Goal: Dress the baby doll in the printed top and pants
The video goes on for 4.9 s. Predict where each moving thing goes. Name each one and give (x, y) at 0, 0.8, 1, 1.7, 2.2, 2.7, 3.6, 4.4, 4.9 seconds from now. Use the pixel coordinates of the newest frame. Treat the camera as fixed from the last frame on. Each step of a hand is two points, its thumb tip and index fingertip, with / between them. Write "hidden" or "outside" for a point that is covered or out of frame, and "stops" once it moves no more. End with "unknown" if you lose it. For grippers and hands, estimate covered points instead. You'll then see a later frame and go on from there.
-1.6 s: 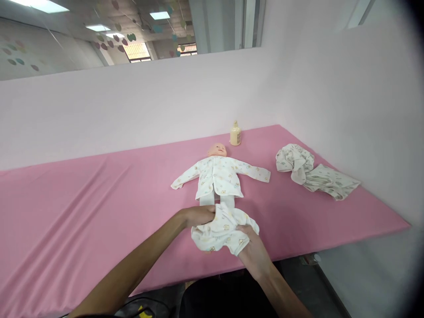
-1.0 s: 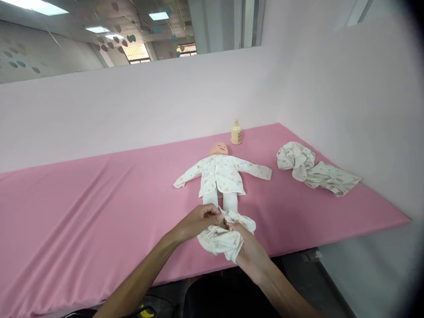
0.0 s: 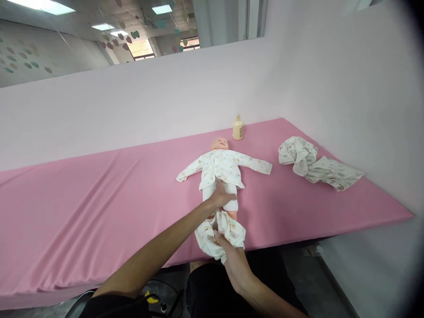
printed baby pants: (220, 235) (227, 232) (230, 234) (236, 229) (239, 223) (244, 218) (241, 217) (235, 210) (226, 214)
left hand: (237, 196)/(221, 180) (237, 208)/(231, 200) (238, 209)/(232, 202) (245, 204)/(238, 201) (244, 244)/(237, 205) (239, 229)/(236, 202) (236, 219)/(237, 203) (231, 214)/(231, 193) (214, 214)/(218, 202)
right hand: (218, 232)/(218, 220) (241, 220)/(238, 214) (243, 222)/(241, 214) (242, 214)/(240, 206) (250, 208)/(236, 206) (243, 221)/(238, 213) (248, 219)/(244, 209) (246, 215)/(242, 203) (254, 203)/(247, 198)

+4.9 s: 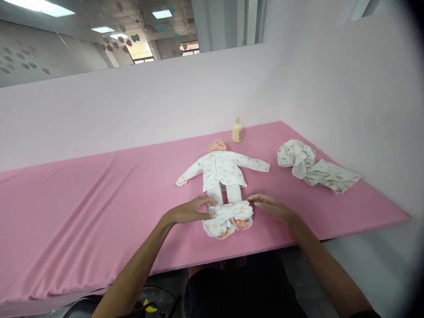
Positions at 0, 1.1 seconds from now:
left hand: (215, 217)/(219, 205) (211, 194)/(210, 197)
right hand: (254, 205)/(247, 201) (242, 192)/(244, 196)

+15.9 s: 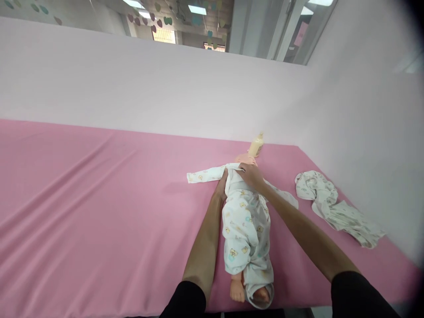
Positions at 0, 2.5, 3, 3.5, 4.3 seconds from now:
printed baby pants: (246, 234) (237, 227) (236, 230) (234, 225) (235, 225)
left hand: (228, 168)/(238, 169) (231, 178)/(230, 182) (266, 199)/(265, 197) (261, 190)/(254, 189) (263, 183)/(260, 181)
right hand: (238, 170)/(239, 174) (270, 179)/(261, 182) (265, 177)/(262, 178) stops

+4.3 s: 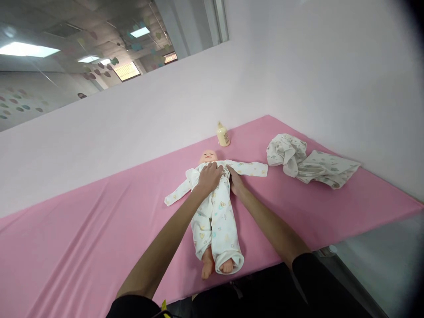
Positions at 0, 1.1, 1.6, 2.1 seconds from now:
left hand: (221, 172)/(220, 170) (189, 263)/(196, 263) (186, 271)/(194, 267) (191, 177)/(190, 174)
right hand: (227, 166)/(225, 166) (229, 172)/(228, 172) (222, 175)/(224, 169) (222, 172)/(220, 173)

